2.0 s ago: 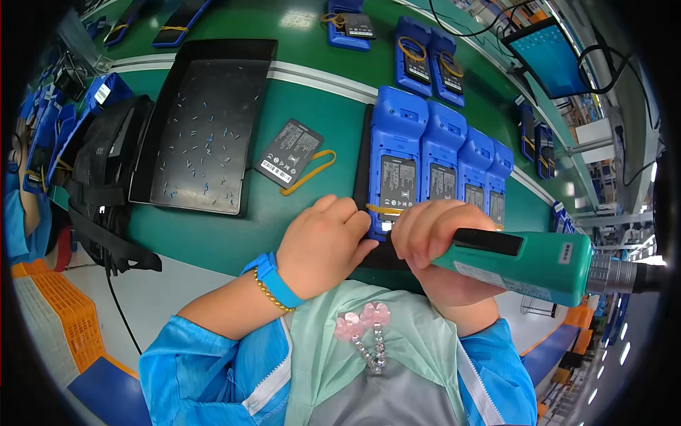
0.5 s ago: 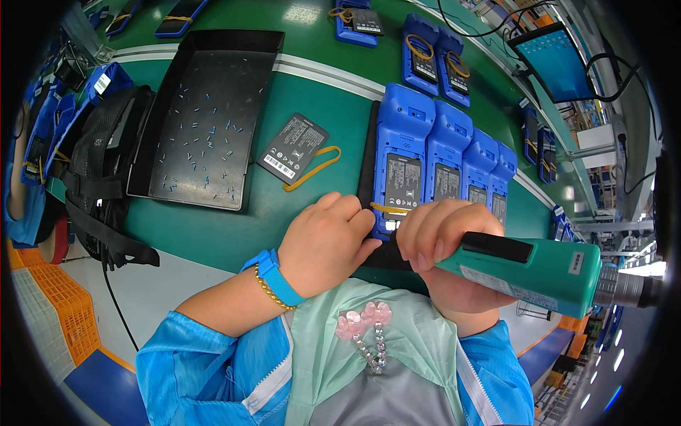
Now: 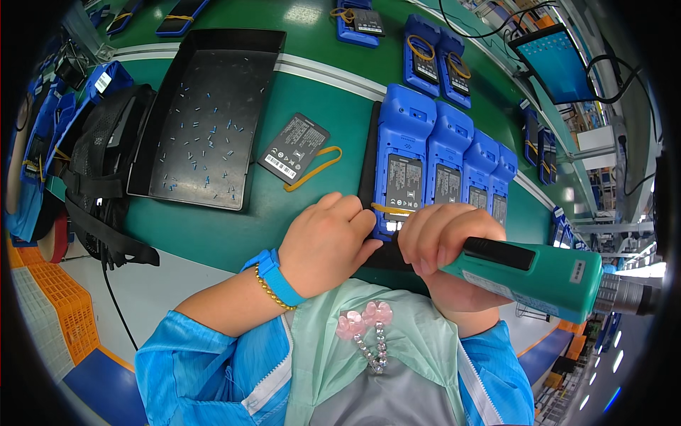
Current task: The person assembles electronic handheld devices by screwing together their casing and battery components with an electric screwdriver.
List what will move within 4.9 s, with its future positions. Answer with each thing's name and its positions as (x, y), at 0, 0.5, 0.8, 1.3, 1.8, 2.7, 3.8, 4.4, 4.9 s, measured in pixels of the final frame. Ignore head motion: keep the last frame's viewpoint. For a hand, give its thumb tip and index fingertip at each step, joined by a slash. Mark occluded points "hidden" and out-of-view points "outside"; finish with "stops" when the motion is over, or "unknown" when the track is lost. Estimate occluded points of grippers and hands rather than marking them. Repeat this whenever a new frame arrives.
teal electric screwdriver: (524, 275) (521, 269) (520, 269) (522, 270) (525, 270) (530, 268) (517, 204) (516, 216) (516, 216)
right hand: (476, 262)/(443, 262) (464, 255)/(441, 255) (464, 254)/(439, 254) (477, 258)/(441, 260) (478, 260)/(445, 261) (483, 259)/(448, 259) (506, 220)/(519, 214) (510, 234)/(534, 215) (400, 239)/(403, 219)

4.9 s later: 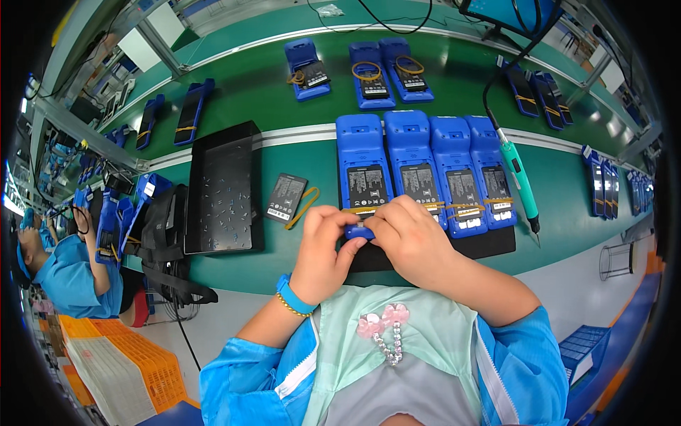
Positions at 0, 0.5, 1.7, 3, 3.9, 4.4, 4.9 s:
blue handheld terminal with battery: (364, 174) (361, 183) (366, 182) (349, 146) (346, 118) (332, 162) (360, 81)
left hand: (355, 238)/(349, 216) (338, 203)/(378, 202) (397, 220)/(383, 207) (375, 213)/(341, 164) (299, 194)/(354, 183) (309, 204)/(347, 188) (360, 150)/(368, 127)
right hand: (380, 241)/(374, 225) (380, 255)/(382, 233) (410, 252)/(414, 230) (396, 232)/(380, 219) (311, 178)/(293, 162) (224, 229)/(231, 199) (369, 144)/(375, 105)

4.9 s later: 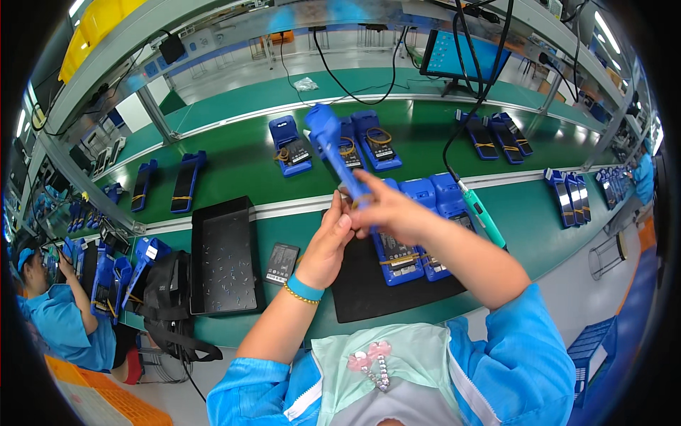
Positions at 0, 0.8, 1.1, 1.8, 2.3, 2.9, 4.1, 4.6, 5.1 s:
teal electric screwdriver: (483, 217) (483, 217) (483, 217) (492, 201) (504, 190) (476, 196) (470, 203) stops
blue handheld terminal with battery: (338, 158) (397, 128) (406, 139) stops
left hand: (344, 219)/(348, 198) (382, 285)/(374, 232) (386, 292)/(380, 260) (385, 293)/(374, 276) (390, 293)/(390, 266) (394, 296)/(400, 276) (389, 295)/(398, 277) (386, 293)/(384, 254) (387, 292)/(381, 248)
right hand: (350, 214)/(352, 178) (398, 165)/(398, 145) (420, 276)/(418, 255) (493, 221)/(502, 207) (523, 202)/(486, 156) (428, 224)/(449, 194) (471, 208)/(435, 218) (484, 202)/(435, 223) (460, 213)/(432, 217)

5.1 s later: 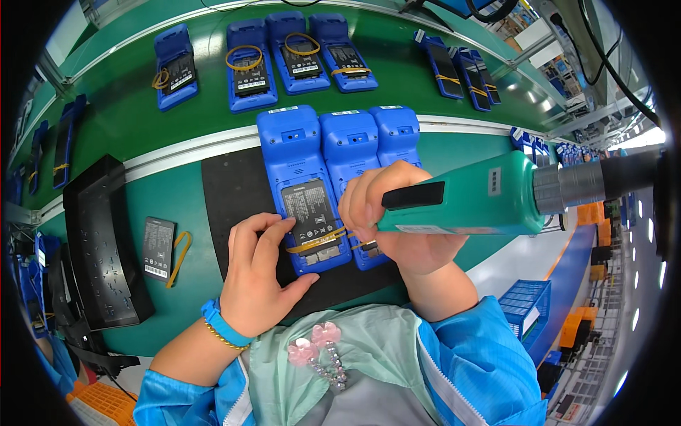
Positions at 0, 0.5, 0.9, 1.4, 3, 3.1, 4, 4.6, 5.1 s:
teal electric screwdriver: (452, 199) (444, 204) (431, 203) (418, 194) (412, 186) (412, 186) (427, 193) stops
right hand: (437, 212)/(379, 204) (484, 208)/(368, 217) (473, 211)/(354, 206) (463, 224)/(354, 190) (447, 226)/(344, 191) (445, 226)/(344, 191) (458, 227)/(349, 194) (464, 226)/(357, 186) (463, 230)/(357, 201)

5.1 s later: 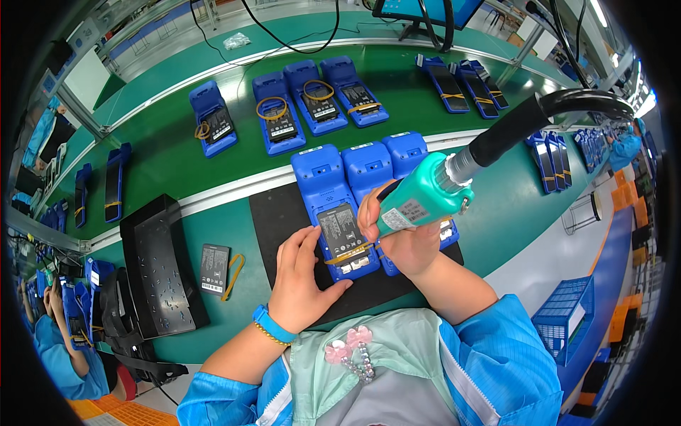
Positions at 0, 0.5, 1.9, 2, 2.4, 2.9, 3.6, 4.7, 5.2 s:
teal electric screwdriver: (417, 198) (438, 196) (387, 229) (391, 226) (388, 226) (459, 220) (548, 248) (442, 220) (407, 278)
right hand: (448, 222)/(372, 214) (473, 215)/(381, 205) (413, 238)/(332, 243) (428, 223)/(333, 246) (429, 227)/(335, 246) (523, 234)/(393, 236) (577, 259)/(505, 251) (502, 234)/(375, 238) (353, 294)/(351, 289)

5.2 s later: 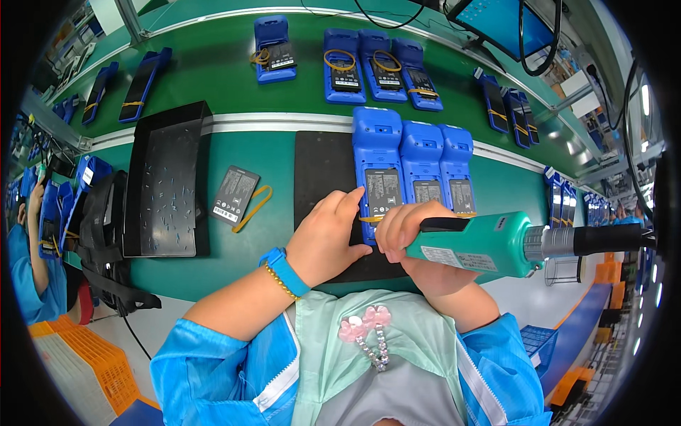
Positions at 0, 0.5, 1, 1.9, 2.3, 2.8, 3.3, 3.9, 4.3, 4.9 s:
teal electric screwdriver: (468, 242) (466, 251) (470, 243) (540, 243) (507, 230) (502, 233) (492, 236) (500, 225) (496, 223) (492, 233)
right hand: (413, 246)/(407, 243) (407, 253)/(403, 249) (426, 249)/(404, 246) (570, 261)/(484, 243) (537, 243)/(461, 230) (527, 241)/(451, 233) (511, 237)/(439, 235) (523, 234)/(448, 228) (520, 234)/(446, 227) (510, 235)/(436, 237)

